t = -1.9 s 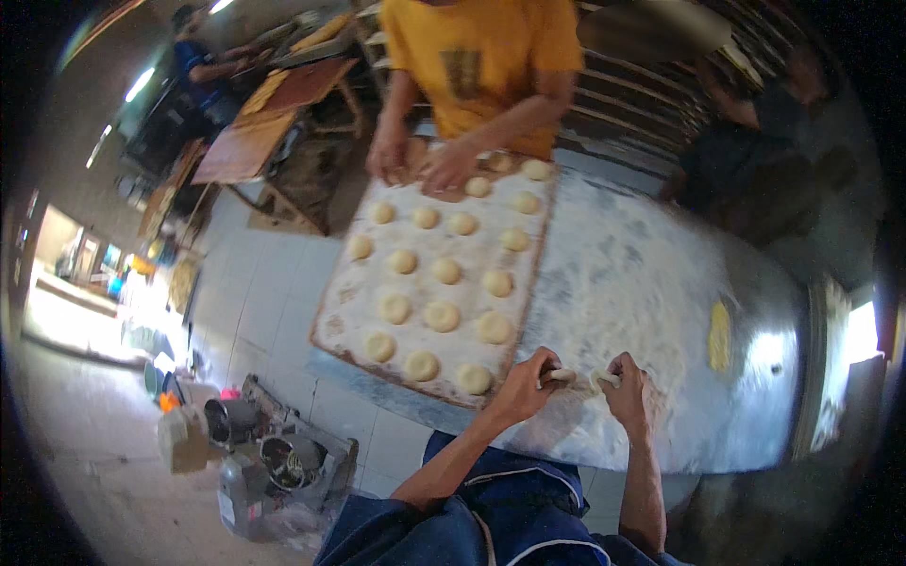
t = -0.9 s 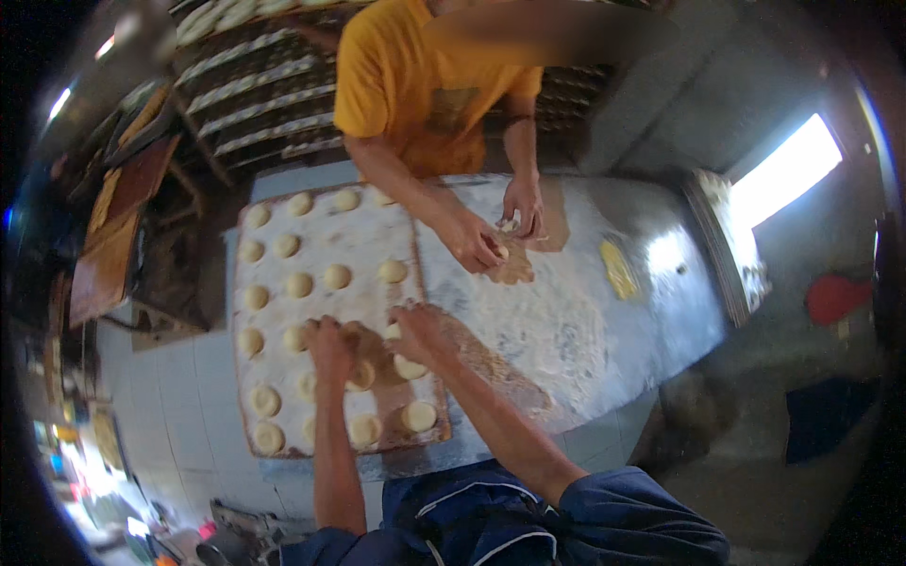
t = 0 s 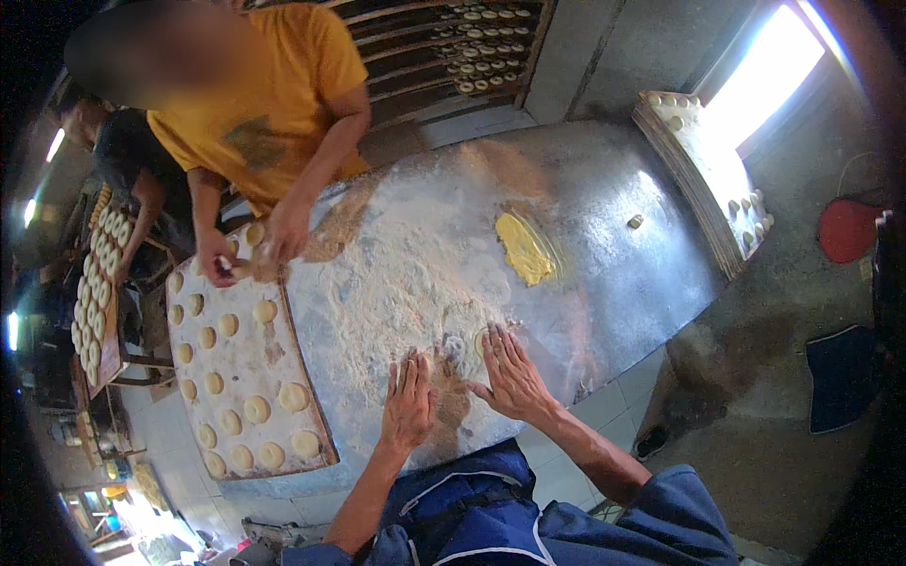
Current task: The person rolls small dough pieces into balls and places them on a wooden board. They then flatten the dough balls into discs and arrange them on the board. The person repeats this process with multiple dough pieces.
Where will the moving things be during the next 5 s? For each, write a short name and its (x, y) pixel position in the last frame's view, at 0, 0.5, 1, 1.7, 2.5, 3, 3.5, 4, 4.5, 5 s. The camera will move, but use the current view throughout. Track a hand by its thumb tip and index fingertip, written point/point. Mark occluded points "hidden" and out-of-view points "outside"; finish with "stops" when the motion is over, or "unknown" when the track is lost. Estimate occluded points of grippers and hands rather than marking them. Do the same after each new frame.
round dough piece: (420, 366) (424, 366) (239, 367) (238, 365) (238, 365) (238, 365) (238, 365) (238, 365) (264, 361) (341, 364)
round dough piece: (486, 344) (498, 344) (280, 355) (278, 355) (278, 355) (278, 355) (278, 355) (278, 355) (296, 367) (371, 346)
round dough piece: (188, 389) (188, 389) (188, 389) (201, 394) (376, 357) (373, 342) (210, 400) (196, 395) stops
round dough piece: (214, 382) (214, 382) (214, 382) (223, 400) (425, 342) (444, 316) (231, 394) (209, 382) stops
left hand: (434, 390)/(420, 358) (418, 374)/(406, 360) (243, 369)/(228, 360) (212, 391)/(201, 387) (397, 374)/(382, 343) (390, 351)/(387, 339) (218, 397)/(206, 392) (208, 398)/(188, 381) (281, 366)/(273, 356) (348, 361)/(326, 347)
right hand: (472, 382)/(487, 336) (488, 350)/(497, 332) (293, 361)/(291, 338) (236, 411)/(229, 393) (403, 375)/(414, 330) (423, 335)/(430, 313) (237, 392)/(239, 370) (234, 396)/(220, 360) (308, 367)/(314, 354) (376, 353)/(384, 334)

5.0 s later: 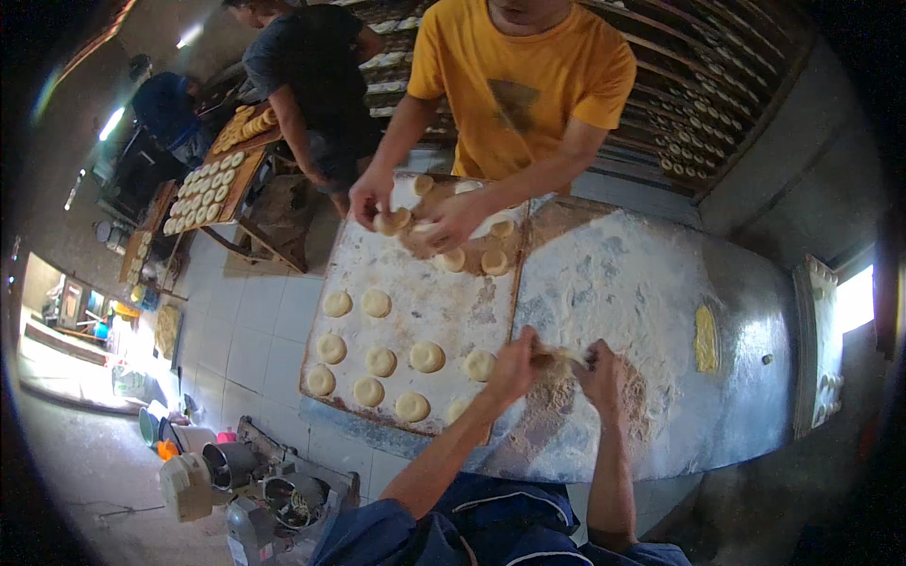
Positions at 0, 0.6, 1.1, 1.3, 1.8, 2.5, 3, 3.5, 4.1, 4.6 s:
round dough piece: (544, 359) (438, 302) stops
round dough piece: (573, 357) (490, 314) stops
left hand: (545, 359)/(533, 336) (386, 364)/(380, 334) (387, 405)/(372, 378) (371, 393)/(352, 369) (354, 312)/(328, 286) (358, 371)/(336, 342) (388, 371)/(365, 339) (381, 408)/(359, 378) (368, 404)/(364, 372) (391, 460)/(380, 431)
right hand: (569, 364)/(585, 352) (435, 378)/(445, 345) (410, 419)/(416, 384) (391, 396)/(396, 364) (365, 369)/(372, 334) (411, 366)/(419, 336) (409, 414)/(412, 380) (427, 434)/(432, 401) (536, 494)/(540, 483) (522, 418)/(525, 410)

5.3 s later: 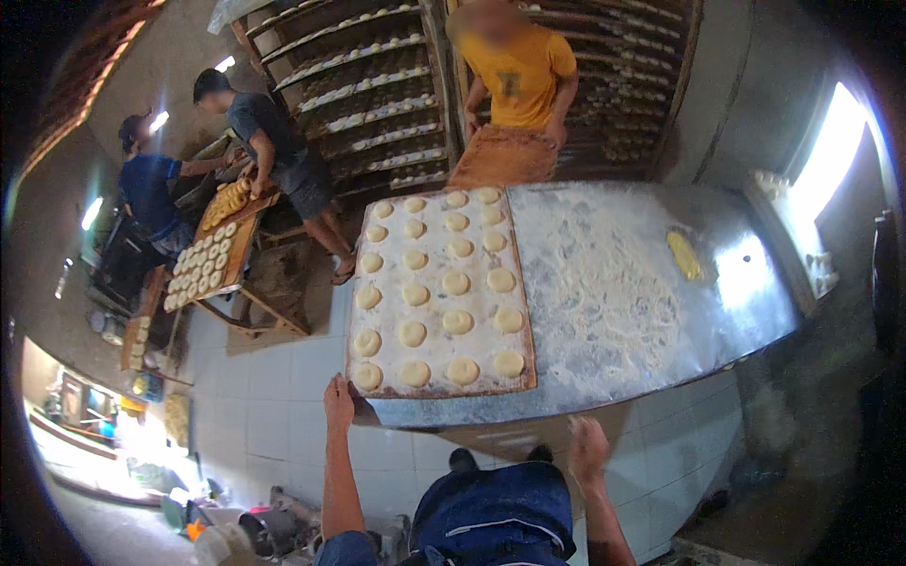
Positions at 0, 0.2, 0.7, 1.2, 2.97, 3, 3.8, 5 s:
left hand: (344, 377)/(344, 374) (353, 374)/(352, 367) (336, 378)/(341, 373) (309, 355)/(313, 349) (467, 295)/(453, 275) (468, 297)/(454, 276) (411, 284)/(395, 267) (495, 360)/(469, 339)
right hand: (581, 429)/(582, 424) (533, 367)/(543, 357) (555, 360)/(570, 348) (576, 329)/(581, 312) (457, 333)/(451, 294) (455, 335)/(451, 294) (477, 303)/(471, 268) (685, 357)/(688, 338)

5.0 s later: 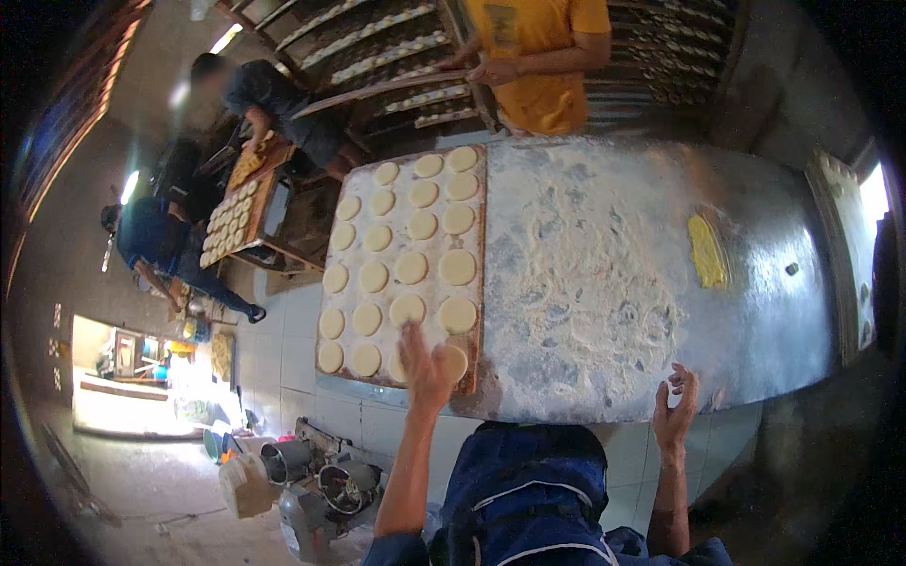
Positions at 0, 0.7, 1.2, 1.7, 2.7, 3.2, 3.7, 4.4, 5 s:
left hand: (439, 352)/(415, 328) (398, 353)/(371, 338) (383, 345)/(369, 332) (367, 402)/(355, 400) (492, 387)/(490, 389) (379, 190)/(355, 189) (391, 183)/(367, 183) (415, 360)/(397, 344) (459, 426)/(437, 410)
right hand: (666, 386)/(675, 366) (665, 391)/(675, 371) (596, 378)/(602, 365) (577, 368)/(576, 356) (715, 405)/(711, 418) (666, 409)/(663, 410) (621, 383)/(620, 394) (624, 380)/(621, 390) (658, 393)/(653, 403)

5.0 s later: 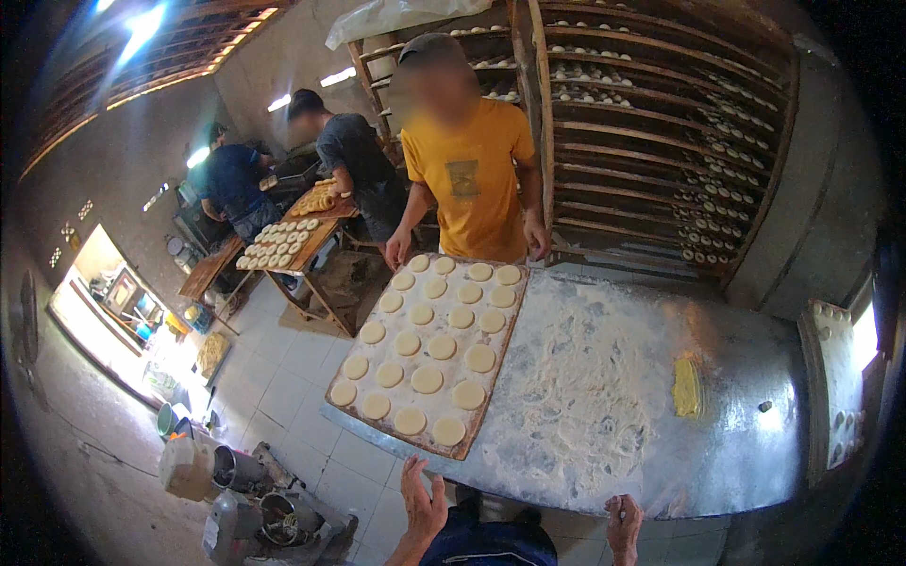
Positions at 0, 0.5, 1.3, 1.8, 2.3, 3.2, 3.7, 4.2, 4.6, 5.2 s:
left hand: (440, 480)/(425, 462) (438, 467)/(426, 451) (385, 422)/(377, 409) (367, 410)/(362, 397) unknown
right hand: (618, 497)/(613, 506) (612, 495)/(605, 503) (560, 477)/(558, 486) (531, 475)/(529, 485) (523, 476)/(522, 483) (533, 483)/(532, 491) (575, 487)/(579, 488) (661, 488)/(662, 486) (675, 484)/(678, 490) (676, 473)/(681, 477)

